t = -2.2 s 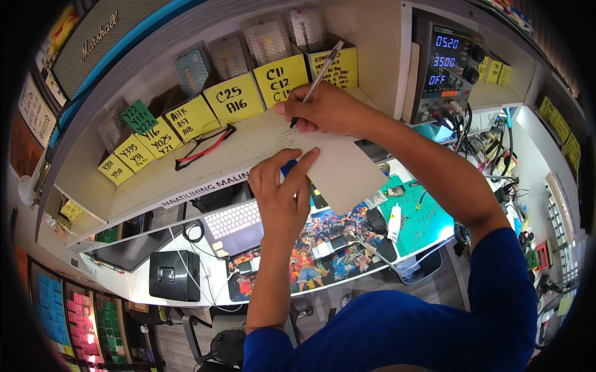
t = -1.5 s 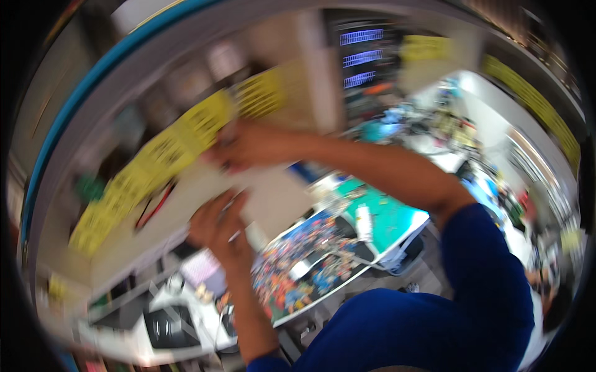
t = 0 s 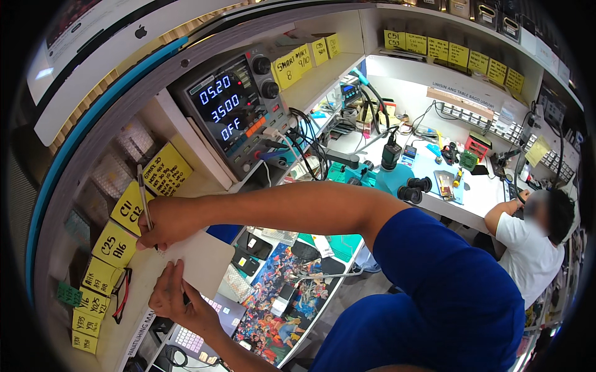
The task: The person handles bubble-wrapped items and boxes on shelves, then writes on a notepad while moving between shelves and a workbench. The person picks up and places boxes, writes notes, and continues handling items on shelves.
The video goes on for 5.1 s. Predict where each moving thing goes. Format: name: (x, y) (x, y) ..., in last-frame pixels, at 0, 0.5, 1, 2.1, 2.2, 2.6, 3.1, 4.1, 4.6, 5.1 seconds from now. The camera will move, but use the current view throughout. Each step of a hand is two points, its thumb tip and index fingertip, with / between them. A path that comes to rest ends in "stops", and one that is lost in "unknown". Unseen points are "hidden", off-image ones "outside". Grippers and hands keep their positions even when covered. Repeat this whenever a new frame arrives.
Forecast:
white notepad with handwritten list: (196, 262) (196, 262) (196, 262) (196, 262) (196, 262) (196, 262) (196, 262) (433, 150) (479, 153) (490, 172)
clear ballpoint pen: (145, 205) (160, 197) (158, 201) (155, 203) (154, 203) (152, 206) (154, 208) (474, 178) (501, 176) (509, 193)
left hand: (180, 278)/(177, 263) (199, 274)/(191, 258) (199, 275)/(191, 261) (196, 280)/(190, 264) (195, 280)/(189, 264) (196, 279)/(188, 264) (179, 284)/(173, 268) (404, 185)/(404, 163) (468, 64)/(461, 60) (454, 34)/(450, 27)
right hand: (142, 250)/(159, 247) (149, 247)/(166, 243) (152, 247)/(172, 247) (153, 248)/(172, 246) (152, 248)/(172, 246) (152, 248)/(171, 246) (134, 235)/(140, 237) (453, 151)/(433, 151) (488, 151)/(478, 148) (500, 169)/(491, 169)

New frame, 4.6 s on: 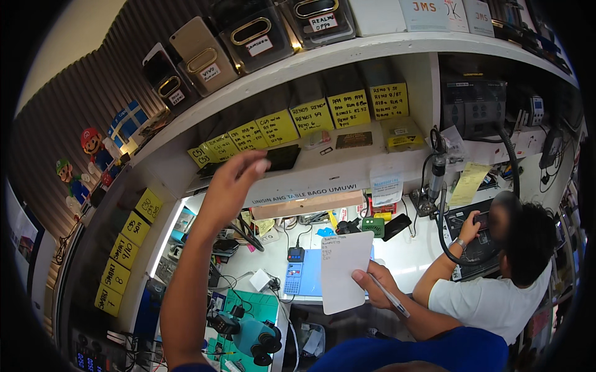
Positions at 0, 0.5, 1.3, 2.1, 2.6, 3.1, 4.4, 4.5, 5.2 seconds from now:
white notepad with handwritten list: (346, 272) (381, 273) (377, 270) (345, 262) (304, 281) (290, 305) hidden hidden hidden
clear ballpoint pen: (388, 295) (418, 294) (415, 291) (392, 272) (348, 278) (329, 298) outside outside hidden
left hand: (260, 167)/(261, 154) (285, 78)/(280, 69) (311, 72)/(306, 66) (255, 252)/(251, 246) (196, 366)/(196, 360) outside unknown
right hand: (352, 274)/(341, 267) (393, 272)/(382, 268) (386, 267)/(378, 268) (354, 262)/(343, 260) (308, 277)/(300, 278) (288, 296)/(282, 302) unknown

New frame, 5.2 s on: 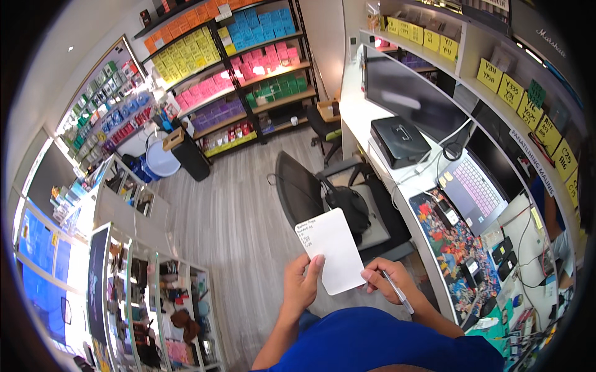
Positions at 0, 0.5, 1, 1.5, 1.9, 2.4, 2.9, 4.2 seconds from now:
white notepad with handwritten list: (331, 251) (217, 217) (220, 174) (210, 128) (199, 105) (211, 90) (212, 77) (204, 72)
clear ballpoint pen: (397, 290) (256, 242) (239, 184) (224, 132) (208, 107) (215, 93) (218, 78) (209, 72)
blank white paper sheet: hidden hidden hidden hidden (181, 65) (195, 63) (198, 64) (189, 63)
left hand: (321, 257)/(324, 257) (208, 221)/(214, 221) (212, 188)/(214, 190) (188, 149)/(190, 151) (178, 122)/(178, 122) (201, 66)/(195, 65) (205, 72)/(200, 69) (195, 80)/(195, 73)
right hand: (363, 273)/(363, 277) (226, 227)/(235, 232) (223, 173)/(224, 182) (212, 125)/(213, 135) (201, 103)/(202, 110) (210, 89)/(213, 94) (212, 76)/(214, 80) (205, 71)/(206, 75)

